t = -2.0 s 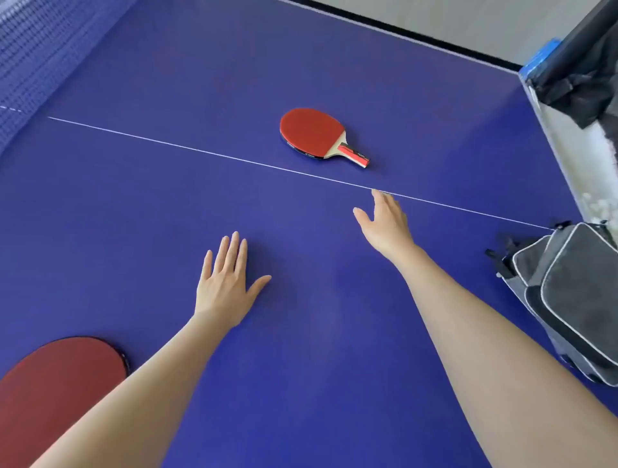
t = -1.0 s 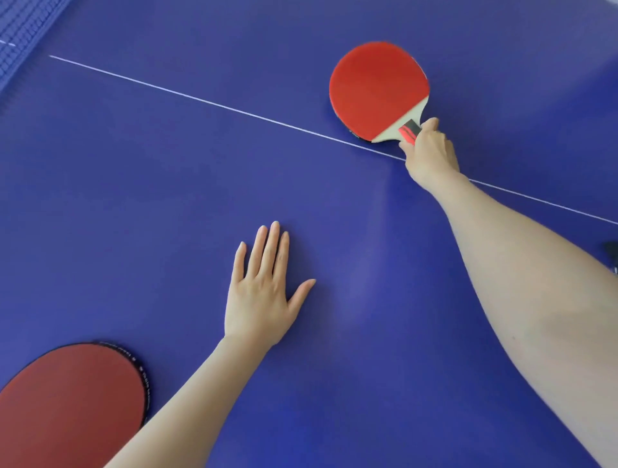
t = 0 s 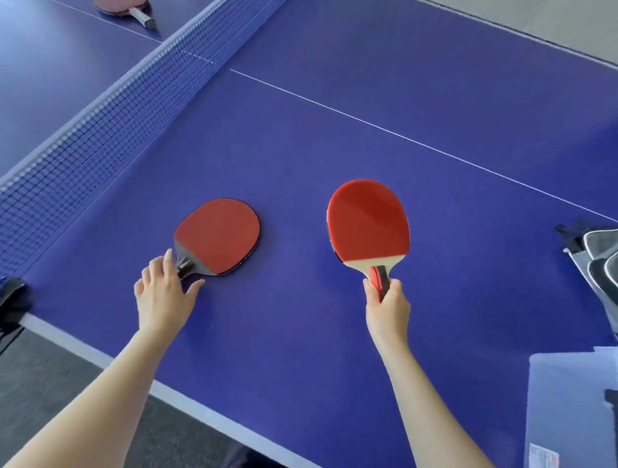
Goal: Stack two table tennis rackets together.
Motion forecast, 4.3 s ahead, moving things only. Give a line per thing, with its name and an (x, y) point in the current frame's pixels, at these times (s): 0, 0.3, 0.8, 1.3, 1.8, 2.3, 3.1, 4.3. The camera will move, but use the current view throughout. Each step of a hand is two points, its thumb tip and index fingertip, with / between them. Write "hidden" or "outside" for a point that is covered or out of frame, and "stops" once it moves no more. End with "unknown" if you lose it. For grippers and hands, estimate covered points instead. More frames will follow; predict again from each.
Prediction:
red racket with red-and-black handle: (369, 225) (367, 253) (298, 272) (213, 276) (207, 274) (202, 273) (190, 262) (143, 235)
dark red racket with black handle: (216, 237) (222, 238) (229, 253) (197, 265) (183, 266) (181, 267) (244, 269) (193, 236)
left hand: (198, 285)/(168, 259) (183, 290)/(177, 283) (182, 314)/(174, 309) (178, 335)/(170, 328) (166, 329)/(157, 343) (167, 322)/(158, 343) (152, 313)/(153, 317) (94, 296)/(90, 281)
right hand: (369, 277)/(375, 286) (358, 309)/(363, 316) (265, 325)/(269, 332) (178, 330)/(183, 333) (175, 323)/(188, 328) (177, 332)/(180, 326) (206, 280)/(218, 286) (145, 247)/(157, 261)

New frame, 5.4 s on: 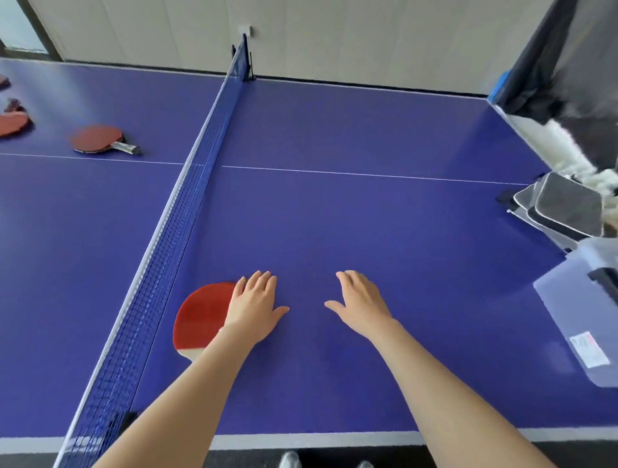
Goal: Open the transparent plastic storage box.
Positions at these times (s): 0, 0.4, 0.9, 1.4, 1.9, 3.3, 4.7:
left hand: (288, 300)/(274, 268) (386, 273)/(378, 240) outside outside outside outside/(602, 282) (612, 300)/(602, 291)
right hand: (325, 296)/(339, 268) (434, 291)/(452, 261) outside outside outside outside outside

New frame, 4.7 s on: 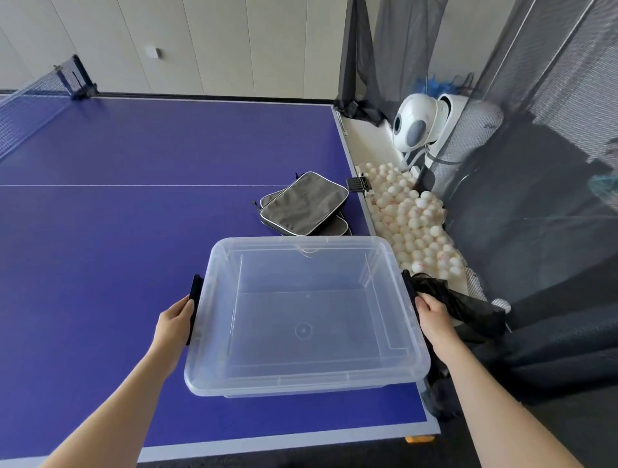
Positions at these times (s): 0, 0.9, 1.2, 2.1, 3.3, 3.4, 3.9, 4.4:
transparent plastic box lid: (305, 311) (306, 309) (306, 306) (190, 258) (55, 198) (70, 193) (123, 192) (151, 213)
left hand: (191, 303)/(203, 294) (229, 307)/(203, 292) (230, 305)/(204, 290) (85, 289)/(43, 276) outside outside (62, 194)/(45, 184) (100, 216)/(88, 207)
right hand: (417, 298)/(409, 294) (387, 304)/(402, 303) (389, 298)/(409, 287) (283, 234)/(302, 220) (137, 197)/(168, 194) (148, 193)/(176, 193) (182, 196)/(196, 199) (201, 212)/(212, 215)

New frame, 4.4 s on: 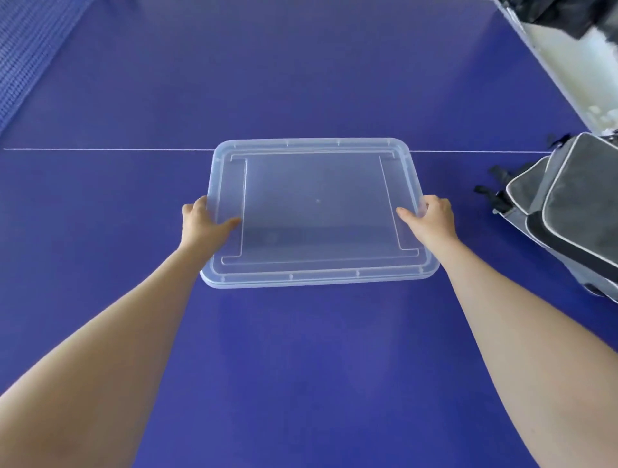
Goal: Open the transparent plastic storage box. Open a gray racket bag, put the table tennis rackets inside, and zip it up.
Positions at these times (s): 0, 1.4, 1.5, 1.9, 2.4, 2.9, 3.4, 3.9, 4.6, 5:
transparent plastic box lid: (318, 208) (348, 225) stops
gray racket bag with white piping: (582, 205) (582, 205) (582, 205) (582, 205) (582, 205) (582, 205) (594, 209) outside outside outside
left hand: (239, 217)/(209, 197) (247, 229)/(216, 196) (262, 229)/(231, 196) (417, 226)/(379, 176) outside/(572, 189) outside/(585, 183) (582, 206)/(527, 191) outside/(589, 191) unknown
right hand: (400, 208)/(416, 212) (422, 227)/(453, 197) (442, 232)/(474, 199) outside outside outside outside outside outside unknown

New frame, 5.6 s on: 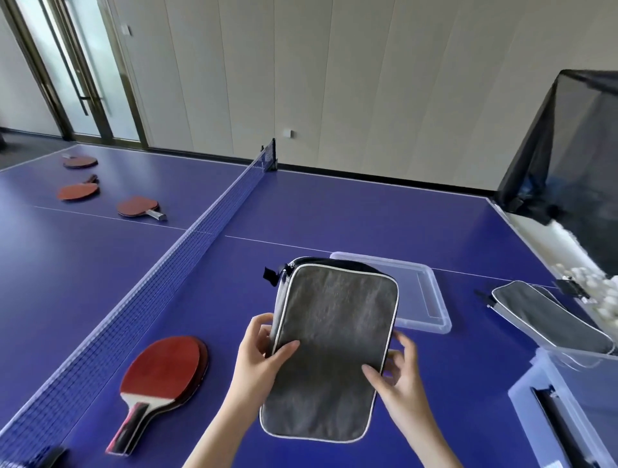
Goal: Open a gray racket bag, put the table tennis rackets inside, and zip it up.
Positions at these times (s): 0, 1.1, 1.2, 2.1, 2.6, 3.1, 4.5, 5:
gray racket bag with white piping: (330, 351) (303, 329) (302, 327) (316, 321) (320, 310) (319, 279) (321, 268) (319, 285)
left hand: (300, 345)/(286, 324) (284, 324)/(279, 301) (284, 323)/(280, 300) (287, 299)/(282, 281) (285, 284)/(283, 271) (281, 265)/(271, 259) (299, 279)/(285, 292) (293, 284)/(279, 284)
right hand: (361, 370)/(384, 336) (333, 259)/(343, 263) (340, 255)/(349, 258) (401, 259)/(402, 258) (416, 268)/(413, 271) (401, 340)/(401, 339) (339, 359)/(343, 358) (424, 323)/(423, 320)

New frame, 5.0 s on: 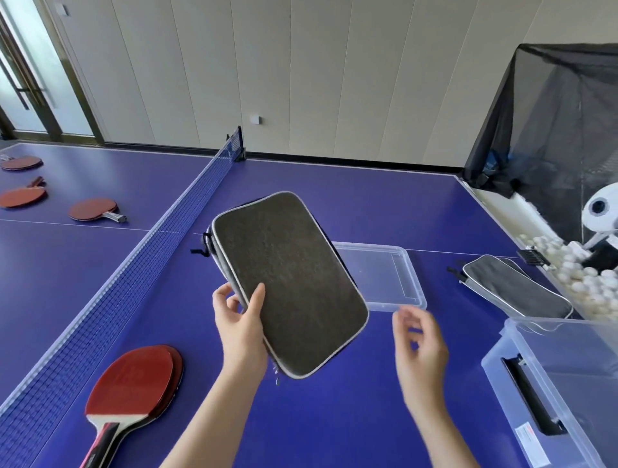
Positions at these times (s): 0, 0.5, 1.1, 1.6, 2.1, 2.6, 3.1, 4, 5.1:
red racket with red-and-black handle: (128, 387) (128, 387) (128, 387) (128, 387) (128, 387) (128, 387) (128, 387) (133, 387) (197, 352)
dark red racket with black handle: (173, 379) (173, 379) (173, 379) (173, 379) (173, 379) (173, 379) (173, 379) (186, 377) (244, 329)
gray racket bag with white piping: (289, 283) (320, 344) (343, 355) (336, 379) (325, 411) stops
left hand: (261, 284)/(246, 286) (287, 325)/(279, 316) (360, 362)/(343, 339) (252, 366)/(255, 350) (246, 402)/(241, 386) (291, 405)/(277, 382) (284, 382)/(278, 364) (110, 383)/(97, 386) (165, 348)/(171, 347)
right hand: (398, 312)/(397, 308) (370, 336)/(356, 345) (366, 353)/(357, 355) (421, 369)/(429, 383) (415, 407)/(411, 410) (362, 407)/(366, 383) (348, 386)/(359, 372) (170, 382)/(188, 379) (224, 351)/(239, 342)

